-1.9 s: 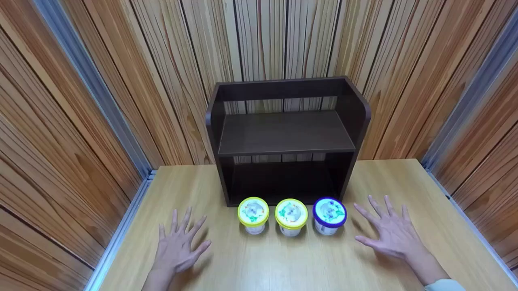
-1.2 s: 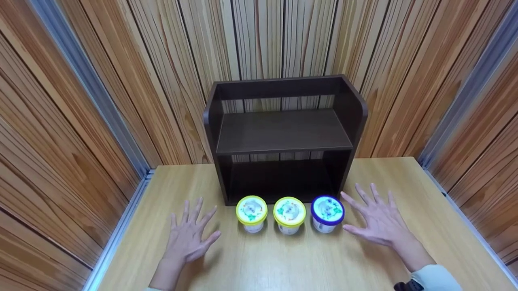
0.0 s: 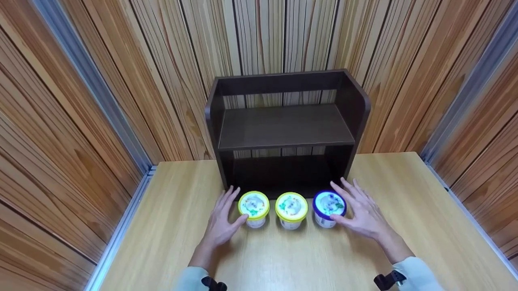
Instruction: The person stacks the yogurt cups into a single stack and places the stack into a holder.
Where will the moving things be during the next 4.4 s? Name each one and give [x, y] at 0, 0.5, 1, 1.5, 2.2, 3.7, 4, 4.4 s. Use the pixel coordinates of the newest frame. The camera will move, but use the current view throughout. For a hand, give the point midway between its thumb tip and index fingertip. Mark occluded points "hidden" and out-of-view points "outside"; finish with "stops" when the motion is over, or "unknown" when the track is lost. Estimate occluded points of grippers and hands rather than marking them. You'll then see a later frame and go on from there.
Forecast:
yogurt cup with blue lid: [329, 209] [329, 209] [329, 209] [329, 209] [329, 203] [302, 181] [293, 181] [280, 183]
right hand: [334, 200] [334, 204] [332, 207] [331, 208] [331, 202] [304, 182] [295, 182] [282, 184]

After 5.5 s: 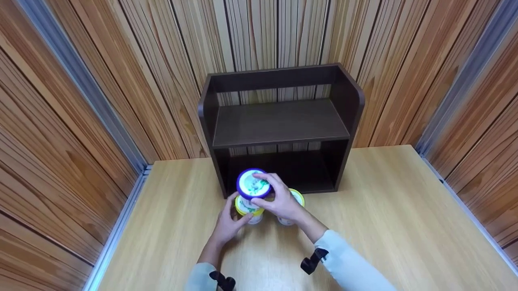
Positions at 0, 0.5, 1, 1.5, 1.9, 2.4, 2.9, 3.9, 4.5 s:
right hand: [256, 188] [253, 190] [251, 189] [255, 188] [267, 183] [283, 180] [292, 184] [290, 203] [290, 206]

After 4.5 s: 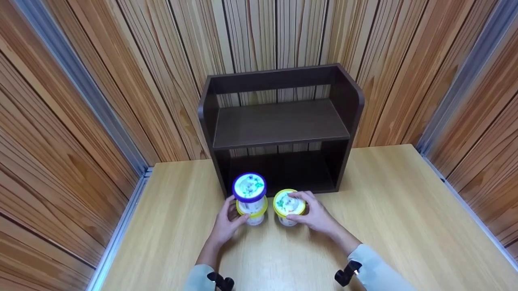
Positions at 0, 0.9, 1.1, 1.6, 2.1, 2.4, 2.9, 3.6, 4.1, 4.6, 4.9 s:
yogurt cup with yellow lid: [289, 207] [289, 203] [289, 201] [289, 193] [288, 183] [286, 176] [274, 169] [260, 163] [251, 165] [248, 170] [247, 172]
right hand: [291, 206] [292, 202] [293, 200] [292, 193] [290, 182] [289, 174] [277, 167] [263, 161] [254, 162] [251, 168] [249, 170]

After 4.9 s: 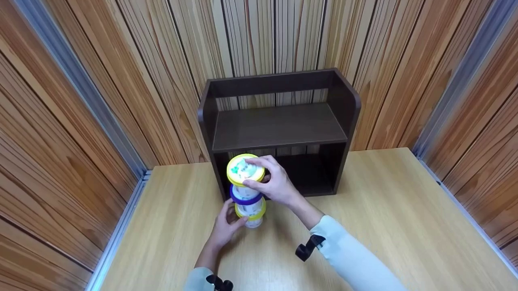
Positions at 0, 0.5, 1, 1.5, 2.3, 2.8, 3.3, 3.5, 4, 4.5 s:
right hand: [248, 172] [247, 174] [247, 172] [254, 170] [270, 174] [273, 187] [274, 197] [273, 199] [268, 203] [263, 207]

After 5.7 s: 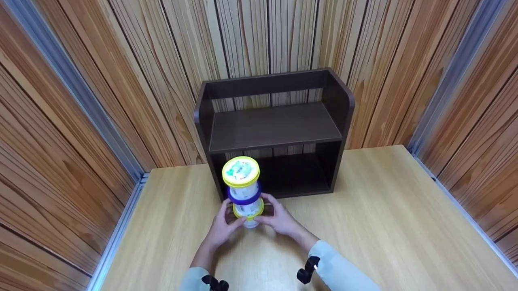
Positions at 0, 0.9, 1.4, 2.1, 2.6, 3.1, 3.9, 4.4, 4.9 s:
left hand: [245, 207] [234, 199] [220, 178] [206, 144] [204, 120] [204, 107] [207, 118] stops

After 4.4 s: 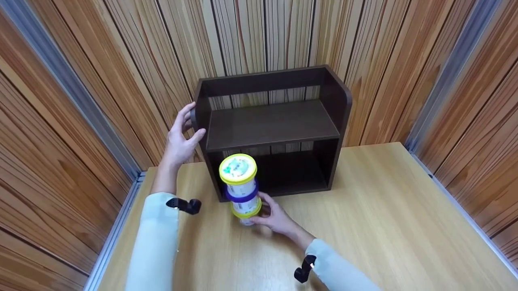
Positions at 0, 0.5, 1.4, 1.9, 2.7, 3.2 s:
yogurt cup with yellow lid: [246, 215] [246, 214] [250, 214] [254, 213] [262, 206] [265, 197]
yogurt cup with yellow lid: [239, 175] [239, 175] [245, 173] [250, 171] [261, 158] [263, 146]
yogurt cup with blue lid: [242, 200] [242, 200] [248, 199] [251, 198] [260, 186] [263, 177]
right hand: [256, 206] [255, 206] [259, 205] [264, 204] [272, 196] [275, 189]

